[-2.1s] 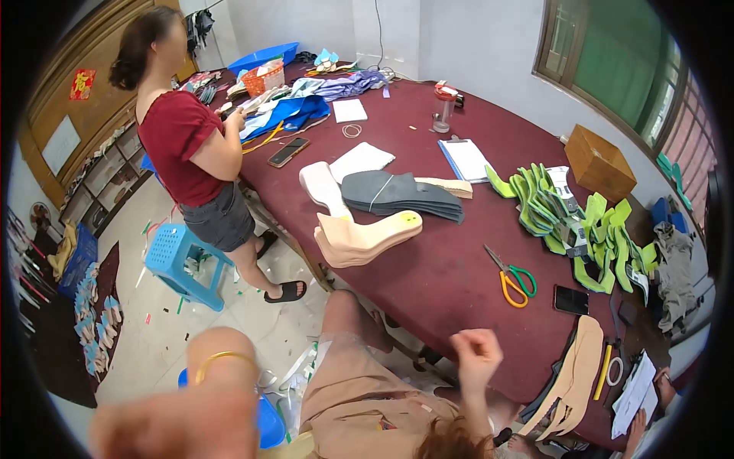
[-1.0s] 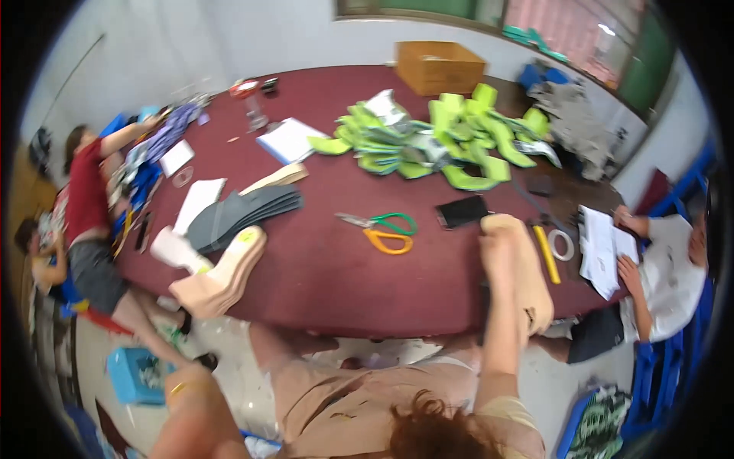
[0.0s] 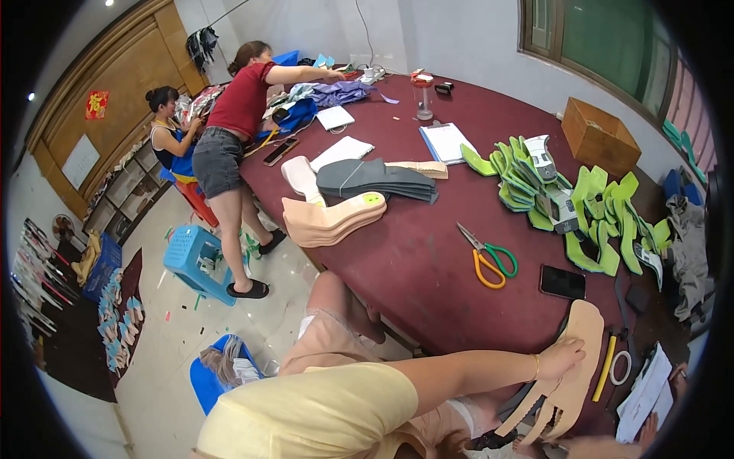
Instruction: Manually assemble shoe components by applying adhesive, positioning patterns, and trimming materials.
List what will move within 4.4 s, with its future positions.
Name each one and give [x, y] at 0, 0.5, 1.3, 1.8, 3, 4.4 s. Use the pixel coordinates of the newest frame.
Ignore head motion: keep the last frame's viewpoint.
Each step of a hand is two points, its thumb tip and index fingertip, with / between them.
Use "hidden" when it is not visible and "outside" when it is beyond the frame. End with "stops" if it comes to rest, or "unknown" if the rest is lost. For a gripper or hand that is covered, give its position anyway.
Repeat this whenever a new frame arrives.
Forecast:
beige leather cover piece: [580, 339] [520, 386] [362, 257] [382, 276] [400, 265] [397, 266]
green insole board with white and black underside: [478, 162] [478, 162] [478, 162] [478, 162] [480, 161] [491, 151]
left hand: [572, 363]/[577, 357] [513, 410]/[532, 399] [335, 255]/[383, 253] [351, 262]/[395, 267] [389, 249]/[393, 240] [480, 181]/[475, 158]
right hand: [612, 432]/[617, 422] [508, 392]/[519, 374] [386, 296]/[391, 288] [428, 285]/[430, 278] [478, 175]/[488, 173] [479, 192]/[503, 171]

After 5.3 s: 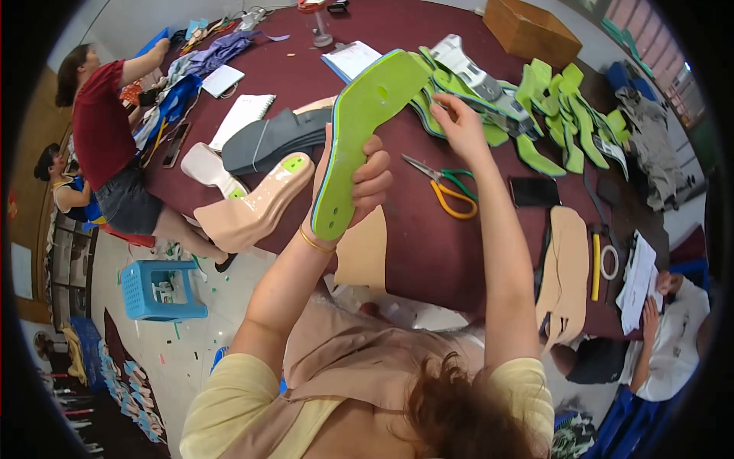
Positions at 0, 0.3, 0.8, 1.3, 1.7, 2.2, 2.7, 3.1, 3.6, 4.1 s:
green insole board with white and black underside: [358, 132] [417, 220] [442, 292] [414, 307] [370, 285] [386, 308] [355, 252] [369, 267] [373, 285] [350, 257]
left hand: [328, 127]/[365, 152] [403, 214]/[420, 256] [436, 294]/[439, 315] [400, 316]/[397, 328] [364, 299]/[365, 305] [384, 320]/[379, 329] [322, 244]/[389, 272] [329, 262]/[377, 300] [314, 270]/[382, 314] [302, 247]/[391, 254]
right hand: [427, 115]/[432, 103] [451, 193]/[449, 183] [470, 272]/[480, 253] [507, 279]/[490, 269] [446, 282]/[442, 267] [450, 282]/[442, 289] [484, 309]/[484, 318] [410, 294]/[418, 290] [396, 294]/[398, 283] [456, 302]/[468, 298]

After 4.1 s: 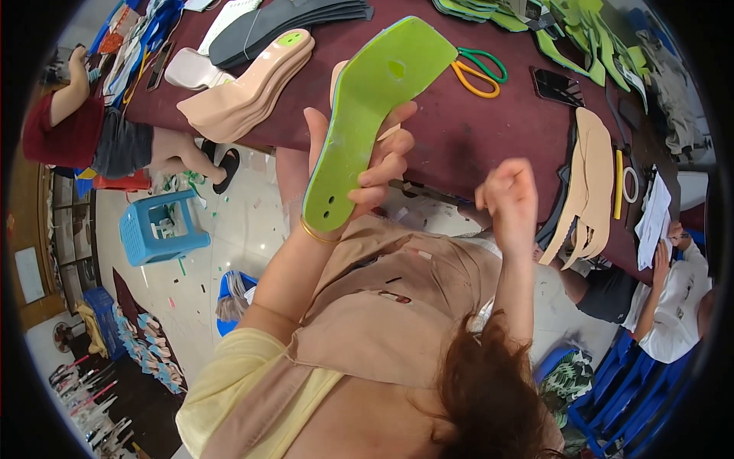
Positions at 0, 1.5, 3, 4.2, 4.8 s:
beige leather cover piece: [338, 78] [338, 78] [410, 137] [434, 144] [422, 147]
green insole board with white and black underside: [361, 117] [448, 142] [460, 177] [437, 170] [423, 174]
left hand: [301, 104]/[413, 108] [440, 179]/[430, 132] [386, 116]/[430, 110] [403, 106]/[427, 98] [400, 96]/[423, 96]
right hand: [489, 178]/[501, 175] [462, 199]/[461, 174] [479, 204]/[481, 189] [481, 159]/[490, 134] [471, 177]/[440, 166]

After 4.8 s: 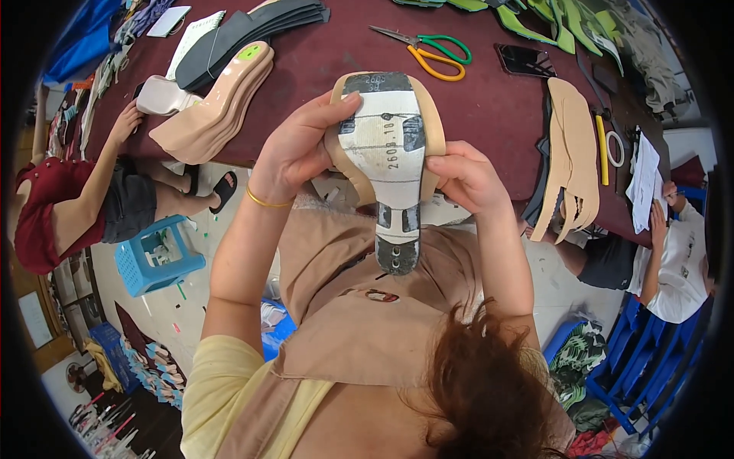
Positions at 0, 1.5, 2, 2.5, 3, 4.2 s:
beige leather cover piece: [384, 140] [397, 126] [381, 147] [415, 130] [412, 117] [402, 134]
green insole board with white and black underside: [390, 166] [413, 149] [403, 172] [418, 148] [417, 131] [412, 151]
left hand: [356, 92]/[381, 88] [421, 159]/[416, 137] [374, 152]/[404, 169] [370, 123]/[388, 143] [378, 148]/[389, 160] [374, 122]/[399, 146]
right hand: [439, 162]/[407, 156] [441, 152]/[423, 141] [430, 167]/[405, 153] [434, 159]/[425, 142] [428, 147]/[428, 131] [446, 130]/[419, 130]

